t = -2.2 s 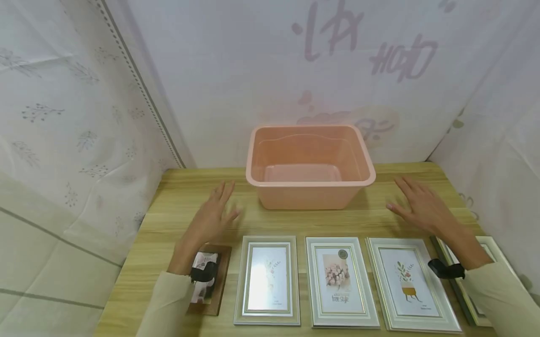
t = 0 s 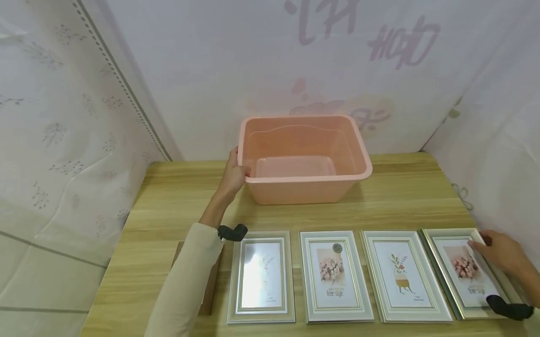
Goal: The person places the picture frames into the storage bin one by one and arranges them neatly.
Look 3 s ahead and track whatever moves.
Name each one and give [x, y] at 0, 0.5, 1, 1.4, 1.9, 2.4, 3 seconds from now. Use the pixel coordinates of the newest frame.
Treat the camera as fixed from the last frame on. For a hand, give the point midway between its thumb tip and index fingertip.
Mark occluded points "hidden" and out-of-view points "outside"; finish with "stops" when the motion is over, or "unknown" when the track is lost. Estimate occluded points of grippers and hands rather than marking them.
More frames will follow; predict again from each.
cream picture frame with blue-gray sides and pink flower print: [468, 271] [468, 265] [478, 248] [471, 222] [445, 179] [437, 143] [392, 114]
right hand: [475, 239] [477, 230] [480, 200] [496, 170] [488, 132] [488, 88] [441, 69]

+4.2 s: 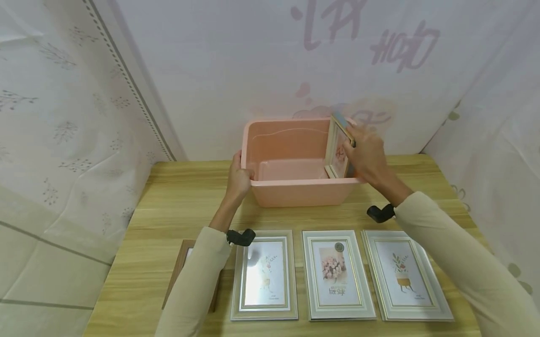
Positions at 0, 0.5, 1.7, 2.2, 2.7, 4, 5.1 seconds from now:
cream picture frame with blue-gray sides and pink flower print: [339, 150] [345, 155] [350, 154] stops
white picture frame with deer print: [404, 274] [404, 274] [404, 274] [404, 274] [404, 274] [412, 270] [408, 217]
right hand: [342, 132] [349, 142] [370, 151] [381, 188] [389, 225] [407, 231] [421, 187]

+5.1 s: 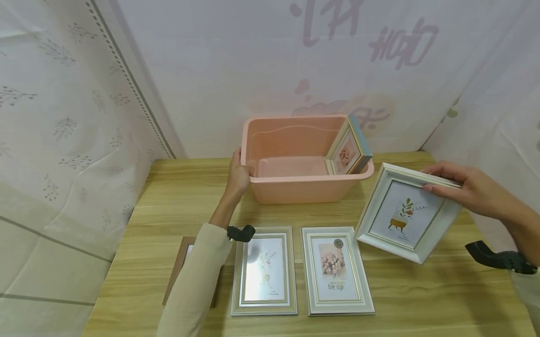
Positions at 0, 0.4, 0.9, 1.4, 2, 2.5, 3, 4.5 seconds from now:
white picture frame with deer print: [407, 213] [401, 193] [392, 161] [377, 128] [358, 118] [346, 127] [340, 134] [330, 148]
right hand: [420, 183] [423, 160] [425, 128] [413, 101] [386, 87] [366, 97] [354, 105] [330, 137]

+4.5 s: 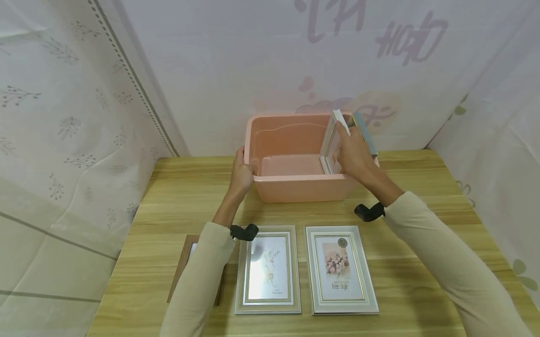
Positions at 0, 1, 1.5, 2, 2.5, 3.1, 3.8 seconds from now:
white picture frame with deer print: [334, 146] [339, 146] [341, 146] [344, 147] stops
right hand: [335, 135] [340, 137] [342, 134] [348, 144] [341, 186] [336, 215] [333, 232]

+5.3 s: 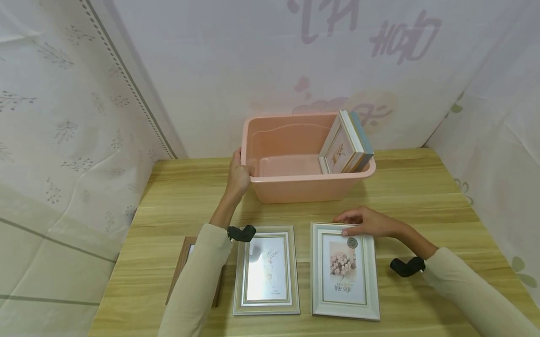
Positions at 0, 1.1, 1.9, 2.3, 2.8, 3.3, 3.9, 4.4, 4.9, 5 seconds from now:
white picture frame with pink flower print and round sticker: [344, 269] [345, 246] [351, 198] [359, 172] [364, 123] [355, 121] [337, 128] [330, 136] [325, 141] [325, 141]
right hand: [334, 229] [343, 209] [363, 167] [380, 138] [402, 94] [379, 92] [354, 102] [341, 113] [332, 122] [331, 122]

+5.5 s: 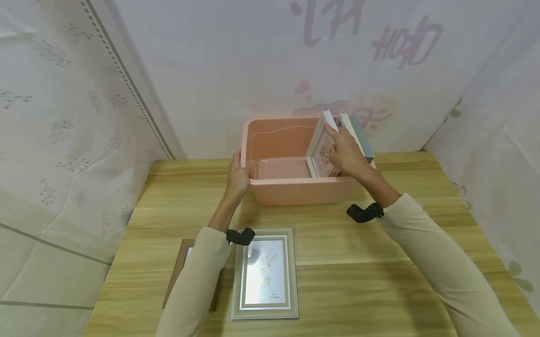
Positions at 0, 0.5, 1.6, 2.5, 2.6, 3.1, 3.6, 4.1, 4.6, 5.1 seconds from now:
right hand: [326, 133] [322, 136] [322, 133] [303, 153] [301, 158] [289, 180] [280, 209] [275, 225] [271, 230] [271, 235]

